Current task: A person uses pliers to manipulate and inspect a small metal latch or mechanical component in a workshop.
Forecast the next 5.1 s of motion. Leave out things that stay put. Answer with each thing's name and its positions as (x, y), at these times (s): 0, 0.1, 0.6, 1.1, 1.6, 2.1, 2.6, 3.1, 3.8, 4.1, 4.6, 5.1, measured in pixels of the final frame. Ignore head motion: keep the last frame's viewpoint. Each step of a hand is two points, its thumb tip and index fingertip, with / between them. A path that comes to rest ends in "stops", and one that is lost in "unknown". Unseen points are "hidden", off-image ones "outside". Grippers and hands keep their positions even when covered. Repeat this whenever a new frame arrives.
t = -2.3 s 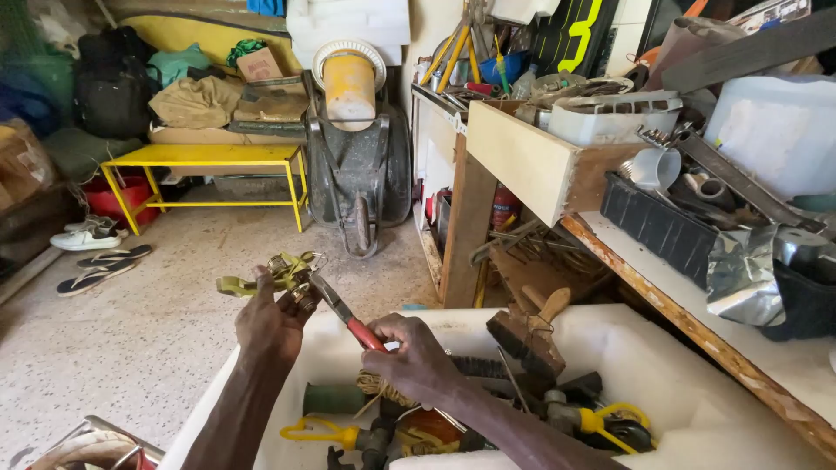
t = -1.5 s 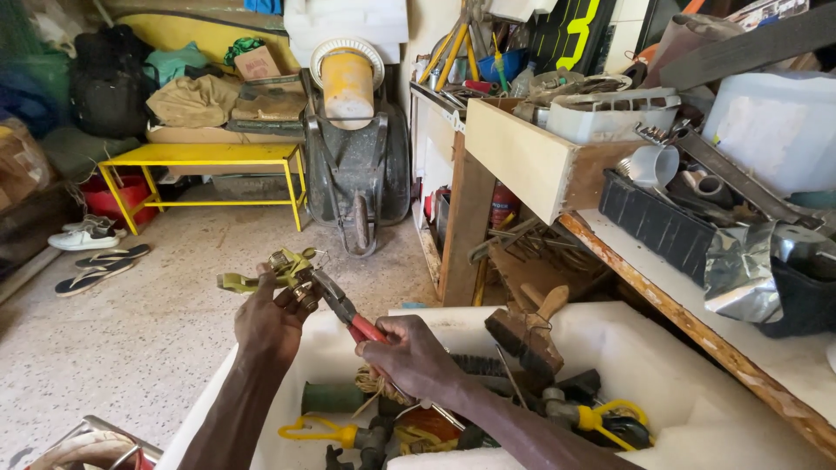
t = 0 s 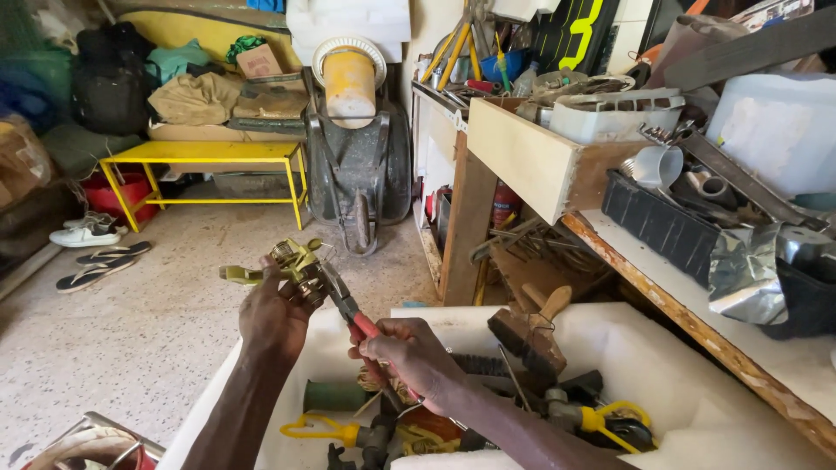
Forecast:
left hand: (267, 257)/(286, 268) (268, 257)/(286, 265) (271, 261)/(285, 272) (279, 262)/(290, 270) (275, 263)/(291, 267) (273, 264)/(289, 273) (273, 260)/(289, 263) (277, 259)/(292, 265) (275, 260)/(292, 262) (281, 263)/(292, 265) (271, 257)/(307, 252) (269, 262)/(286, 256)
right hand: (365, 349)/(361, 353) (368, 345)/(370, 354) (361, 351)/(361, 352) (367, 347)/(372, 360) (375, 342)/(345, 320) (363, 349)/(364, 355) (366, 344)/(376, 358) (364, 347)/(364, 354) (369, 342)/(368, 355) (371, 339)/(356, 354) (376, 334)/(359, 318) (365, 345)/(358, 343)

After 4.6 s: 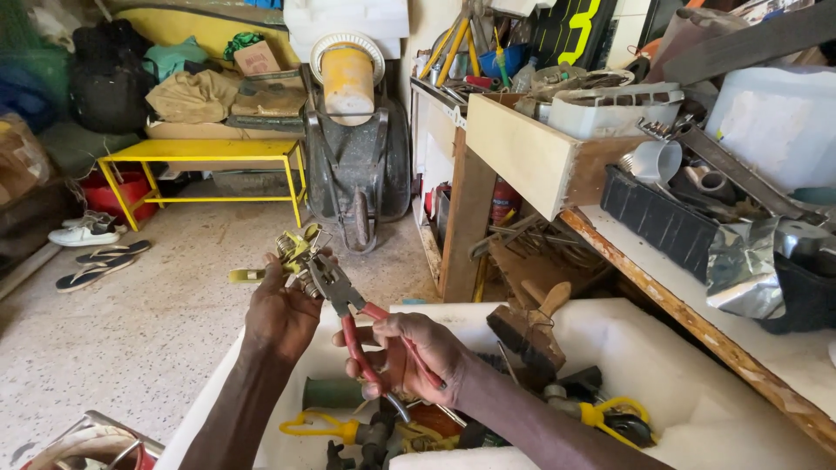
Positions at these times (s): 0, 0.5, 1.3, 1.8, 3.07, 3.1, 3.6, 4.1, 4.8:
brass sprinkler head mechanism: (294, 253) (286, 254) (293, 253) (295, 253) (306, 249) (307, 249) (319, 253) (350, 270) (370, 272)
red-handled pliers: (359, 313) (363, 314) (364, 316) (364, 313) (370, 318) (370, 318) (377, 315) (398, 414) (398, 414)
left hand: (268, 255)/(305, 250) (266, 260)/(284, 254) (270, 252)/(287, 255) (275, 255)/(286, 254) (284, 251)/(293, 267) (287, 251)/(298, 263) (299, 254)/(316, 263) (329, 261)/(338, 296) (354, 260)/(359, 293)
right hand: (373, 331)/(357, 315) (363, 342)/(356, 341) (367, 338)/(362, 335) (371, 336)/(354, 340) (368, 339)/(380, 357) (368, 339)/(379, 357) (374, 334)/(376, 349) (370, 348)/(370, 351) (387, 297)/(384, 306)

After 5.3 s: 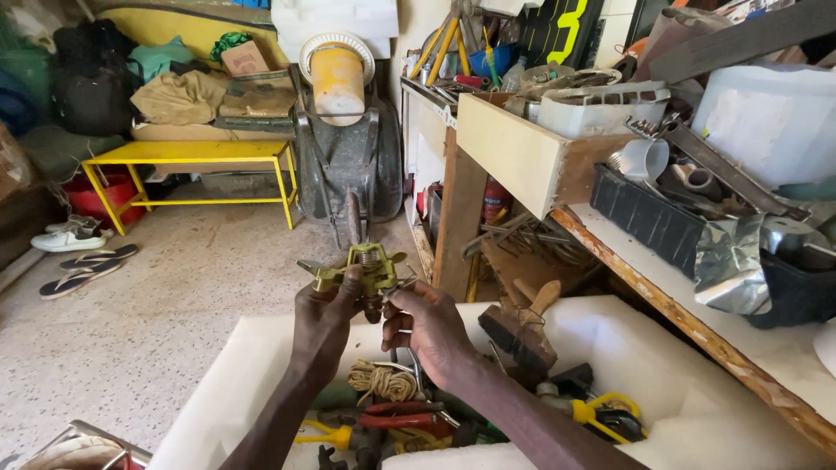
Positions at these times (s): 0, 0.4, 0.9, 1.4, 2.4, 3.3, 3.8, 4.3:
brass sprinkler head mechanism: (367, 272) (372, 271) (357, 270) (361, 279) (359, 269) (336, 268) (315, 264) (255, 257)
red-handled pliers: (391, 414) (391, 414) (391, 414) (391, 414) (391, 414) (380, 416) (363, 396) (339, 321)
left hand: (356, 271)/(373, 292) (370, 280)/(368, 252) (340, 256)/(362, 288) (347, 260)/(356, 292) (339, 260)/(328, 301) (319, 262)/(331, 292) (295, 259)/(320, 271) (231, 260)/(251, 261)
right hand: (391, 297)/(389, 304) (388, 294)/(380, 297) (384, 295)/(381, 302) (383, 295)/(387, 262) (389, 298)/(386, 300) (399, 433)/(420, 415) (363, 404)/(396, 410) (373, 328)/(339, 320)

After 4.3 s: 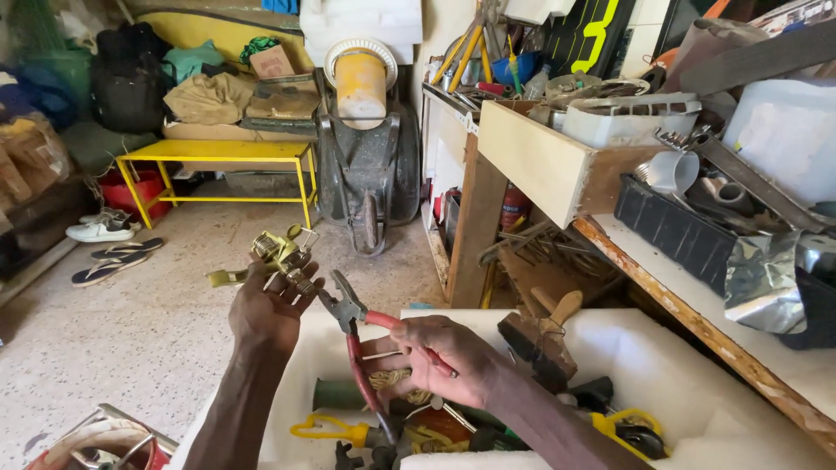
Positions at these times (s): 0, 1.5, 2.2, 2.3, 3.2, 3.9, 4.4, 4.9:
brass sprinkler head mechanism: (281, 256) (314, 258) (314, 256) (309, 254) (309, 251) (316, 251) (316, 249) (306, 249)
red-handled pliers: (363, 322) (377, 310) stops
left hand: (258, 258)/(276, 260) (296, 262)/(306, 261) (296, 256)/(298, 262) (296, 258)/(298, 253) (289, 255)/(300, 260) (301, 258)/(306, 250) (304, 257)/(307, 255) (290, 259)/(301, 255)
right hand: (396, 330)/(361, 321) (405, 334)/(370, 317) (390, 352)/(387, 319) (389, 348)/(382, 348) (402, 334)/(370, 330) (395, 344)/(371, 345) (394, 349)/(411, 358) (400, 341)/(378, 341)

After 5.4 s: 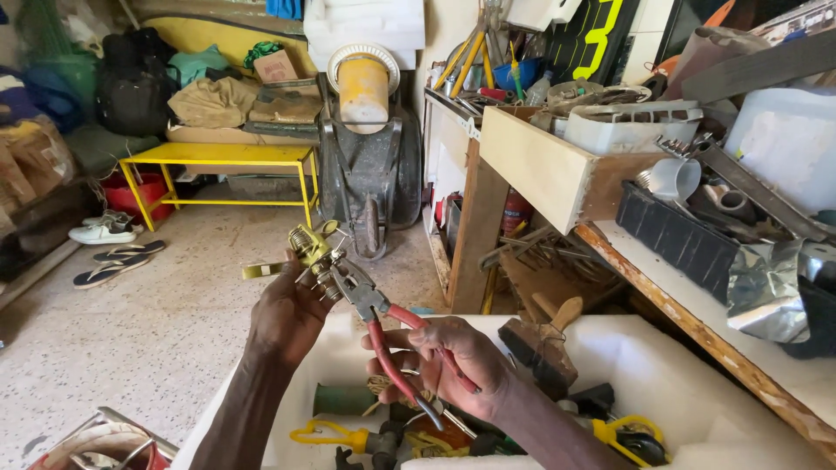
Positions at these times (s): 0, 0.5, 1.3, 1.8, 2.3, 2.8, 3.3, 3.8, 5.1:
brass sprinkler head mechanism: (312, 251) (312, 249) (316, 250) (316, 257) (314, 254) (323, 254) (316, 261) (343, 263) (347, 262)
red-handled pliers: (383, 317) (378, 319) (380, 320) (382, 322) (383, 324) (388, 323) (382, 333) (402, 334) (395, 434)
left hand: (294, 258)/(310, 251) (297, 256)/(322, 244) (306, 263)/(315, 252) (304, 268)/(309, 257) (295, 260)/(317, 252) (307, 259)/(323, 256) (298, 266)/(309, 260) (325, 266)/(335, 265) (328, 263)/(343, 278)
right hand: (412, 338)/(370, 326) (410, 343)/(374, 319) (388, 357)/(379, 369) (387, 357)/(384, 358) (408, 351)/(375, 346) (413, 354)/(376, 329) (387, 359)/(364, 364) (402, 364)/(382, 362) (399, 420)/(413, 434)

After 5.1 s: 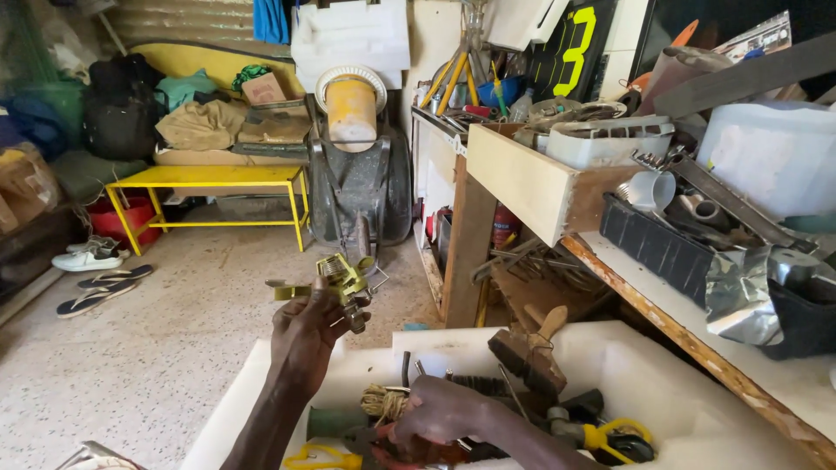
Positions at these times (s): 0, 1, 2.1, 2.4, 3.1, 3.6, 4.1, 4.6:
brass sprinkler head mechanism: (342, 281) (355, 288) stops
left hand: (323, 283)/(339, 296) (340, 288)/(359, 305) (344, 293)/(359, 307) (345, 291)/(362, 311) (347, 290)/(363, 312) (346, 288)/(367, 308) (346, 288)/(367, 312) (351, 292)/(362, 311)
right hand: (398, 438)/(413, 452) (378, 320)/(378, 329) (408, 300)/(397, 308) (407, 305)/(398, 315) (402, 307)/(395, 310) (399, 307)/(401, 296) (402, 306)/(398, 298) (409, 302)/(396, 304)

